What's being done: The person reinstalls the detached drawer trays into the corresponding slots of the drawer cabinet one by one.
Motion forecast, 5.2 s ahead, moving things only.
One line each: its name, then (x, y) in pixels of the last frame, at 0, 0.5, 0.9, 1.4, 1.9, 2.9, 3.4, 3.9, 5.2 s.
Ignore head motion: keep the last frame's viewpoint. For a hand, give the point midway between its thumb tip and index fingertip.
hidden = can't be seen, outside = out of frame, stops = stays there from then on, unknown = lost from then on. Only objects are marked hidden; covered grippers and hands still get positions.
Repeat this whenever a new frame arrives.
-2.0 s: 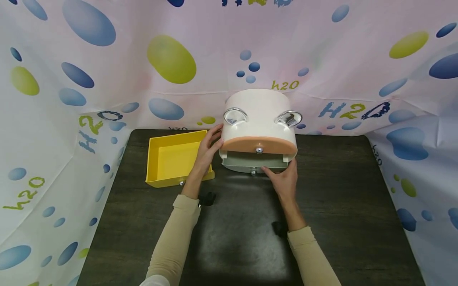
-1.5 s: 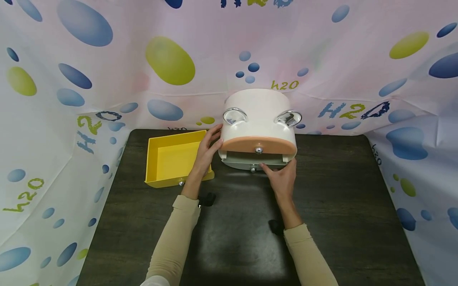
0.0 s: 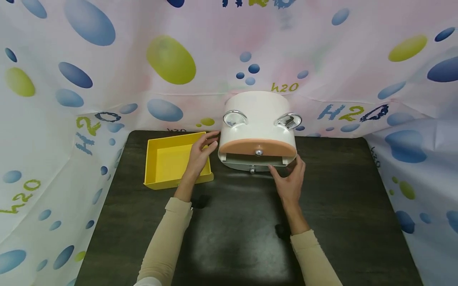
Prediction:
left hand: (217, 137) (209, 138) (196, 140) (187, 144) (175, 148) (156, 154) (153, 159) (152, 162) (156, 164)
right hand: (283, 160) (292, 157) (294, 155) (298, 148) (298, 144) (292, 136) (288, 135) stops

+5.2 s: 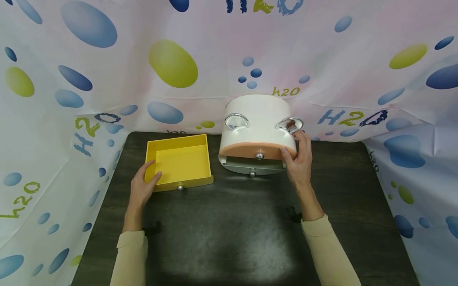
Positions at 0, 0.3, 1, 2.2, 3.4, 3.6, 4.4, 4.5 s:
yellow drawer tray: (179, 164) (178, 164) (177, 166) (176, 168) (176, 178) (176, 179) (178, 187) (178, 187)
left hand: (155, 166) (155, 166) (149, 169) (145, 173) (140, 180) (139, 181) (141, 189) (141, 189)

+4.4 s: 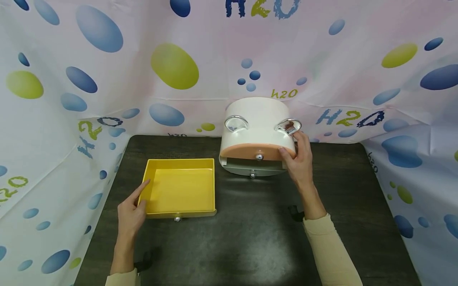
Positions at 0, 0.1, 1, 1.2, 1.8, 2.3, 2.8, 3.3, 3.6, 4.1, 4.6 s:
yellow drawer tray: (180, 188) (179, 188) (182, 193) (183, 194) (189, 196) (195, 196) (204, 194) (215, 195) (221, 195) (231, 196) (241, 196)
left hand: (143, 190) (142, 191) (142, 196) (143, 198) (147, 200) (153, 200) (162, 198) (173, 197) (180, 196) (190, 196) (200, 195)

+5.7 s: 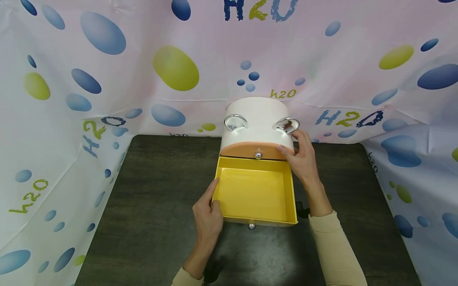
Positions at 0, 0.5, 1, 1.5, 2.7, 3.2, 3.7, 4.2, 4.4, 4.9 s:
left hand: (214, 188) (216, 187) (215, 186) (215, 183) (217, 181) (216, 180) (216, 180) (217, 180) (219, 179) (227, 179)
right hand: (283, 139) (283, 139) (283, 139) (283, 139) (293, 138) (291, 139) (288, 143) (285, 129) stops

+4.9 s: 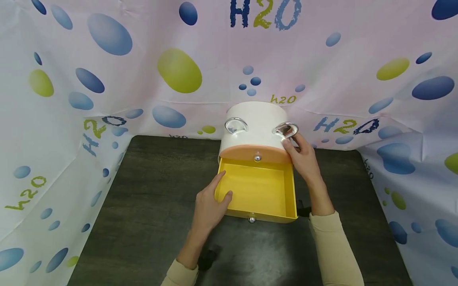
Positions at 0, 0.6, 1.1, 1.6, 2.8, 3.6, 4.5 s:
left hand: (227, 181) (230, 191) (231, 200) (227, 207) (229, 205) (231, 197) (232, 188)

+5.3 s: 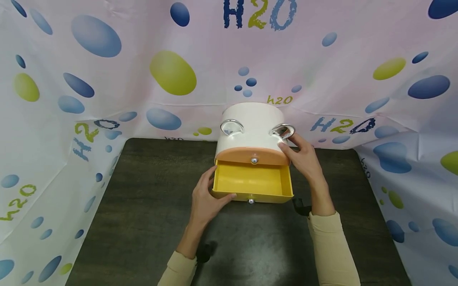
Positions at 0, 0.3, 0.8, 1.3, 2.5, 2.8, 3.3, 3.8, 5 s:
yellow drawer tray: (253, 178) (254, 177) (253, 176) (253, 175) (253, 173) (252, 173) (252, 172) (252, 171) (251, 168)
left hand: (226, 180) (227, 178) (226, 176) (225, 173) (223, 170) (223, 170) (223, 168) (221, 161) (224, 157)

